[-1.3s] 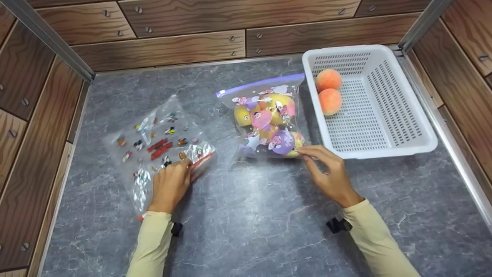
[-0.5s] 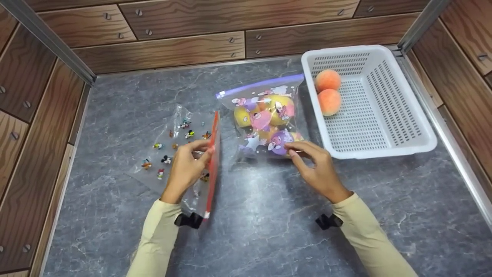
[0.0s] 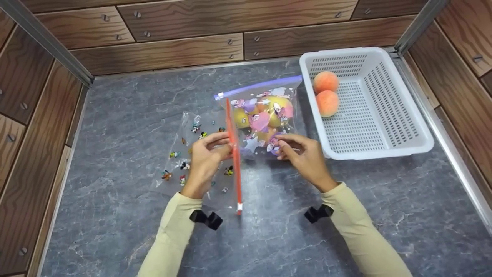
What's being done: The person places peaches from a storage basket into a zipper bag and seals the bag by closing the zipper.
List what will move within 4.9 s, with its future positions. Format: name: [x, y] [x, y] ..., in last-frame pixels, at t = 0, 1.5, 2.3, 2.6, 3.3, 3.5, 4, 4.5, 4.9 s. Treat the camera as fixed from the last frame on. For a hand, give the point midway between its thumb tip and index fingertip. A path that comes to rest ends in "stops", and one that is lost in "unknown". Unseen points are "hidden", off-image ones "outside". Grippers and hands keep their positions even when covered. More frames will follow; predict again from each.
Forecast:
clear Mickey-print bag with red zipper: [201, 160] [226, 157] [240, 158] stops
left hand: [240, 144] [268, 155] [220, 153] [219, 154] [242, 152] [247, 151] stops
right hand: [284, 145] [275, 148] [305, 141] [306, 143] [300, 144] [301, 138] [347, 82] [334, 102] [328, 109]

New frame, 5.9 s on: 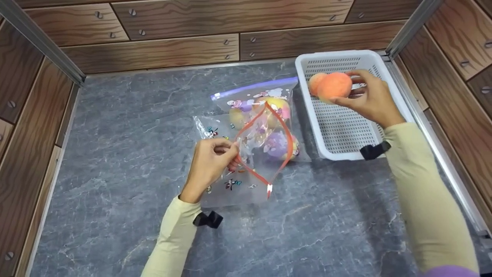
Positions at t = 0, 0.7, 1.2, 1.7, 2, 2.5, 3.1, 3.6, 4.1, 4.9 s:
clear Mickey-print bag with red zipper: [241, 158] [241, 159] [240, 158] [225, 158] [219, 158] [218, 158] [218, 158] [218, 157] [217, 158] [218, 162]
orange-yellow peach: [335, 88] [293, 117] [262, 151] [245, 168] stops
orange-yellow peach: [317, 84] [317, 84] [317, 84] [317, 84] [317, 84] [320, 84] [320, 85] [324, 93] [326, 92] [317, 106]
right hand: [342, 94] [306, 122] [292, 132] [325, 100] [339, 88] [330, 88] [328, 91] [327, 100] [331, 98] [330, 114]

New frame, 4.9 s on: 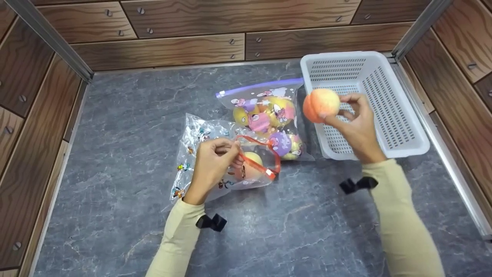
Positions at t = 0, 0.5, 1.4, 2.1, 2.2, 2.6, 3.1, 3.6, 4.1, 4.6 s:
orange-yellow peach: [321, 105] [290, 138] [275, 151] [271, 150] [271, 149] [261, 155] [261, 156] [263, 157] [265, 159] [271, 161]
right hand: [334, 113] [306, 141] [287, 155] [284, 152] [285, 152] [285, 155] [285, 157] [285, 160] [284, 169] [285, 168]

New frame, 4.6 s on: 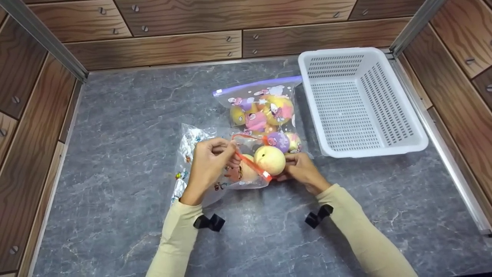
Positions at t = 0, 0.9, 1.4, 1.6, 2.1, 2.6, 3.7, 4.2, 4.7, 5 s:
clear Mickey-print bag with red zipper: [222, 163] [233, 162] [232, 158] [230, 157] [230, 149] [251, 156] [253, 155] [245, 162] [244, 163] [240, 160]
orange-yellow peach: [244, 169] [230, 171] [217, 178] [213, 179] [223, 177] [239, 183] [244, 177] [248, 179] [250, 183] [251, 184]
orange-yellow peach: [269, 160] [256, 159] [237, 164] [231, 163] [240, 161] [256, 171] [268, 172] [270, 172] [272, 174] [274, 177]
left hand: [245, 151] [229, 145] [216, 140] [208, 138] [192, 141] unknown
right hand: [283, 167] [288, 158] [287, 149] [288, 143] [292, 123] [278, 117] [308, 159] [314, 149] [312, 141] [311, 140]

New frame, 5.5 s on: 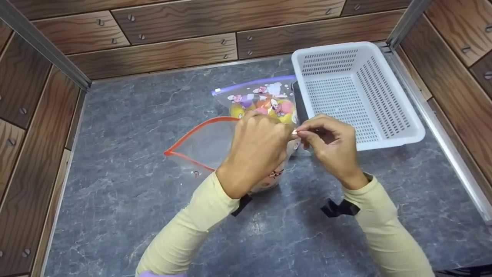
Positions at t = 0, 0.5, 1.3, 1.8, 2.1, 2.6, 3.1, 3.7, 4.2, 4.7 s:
clear Mickey-print bag with red zipper: [231, 156] [241, 158] [246, 158] [245, 158] [244, 159] [244, 159] [226, 165] [178, 140] [186, 128] [187, 131]
orange-yellow peach: [246, 180] [246, 181] [247, 178] [248, 177] [249, 177] [250, 175] [231, 179] [199, 171] [202, 159] hidden
orange-yellow peach: [268, 171] [267, 170] [268, 168] [269, 167] [270, 167] [272, 165] [253, 167] [208, 148] [205, 133] [206, 132]
left hand: [291, 138] [279, 137] [222, 136] [198, 137] [192, 141] [206, 149] [195, 162] [157, 138] [201, 133] [223, 139]
right hand: [303, 136] [308, 133] [319, 129] [322, 127] [318, 126] [301, 139] [278, 142] [225, 103] [226, 87] [236, 81]

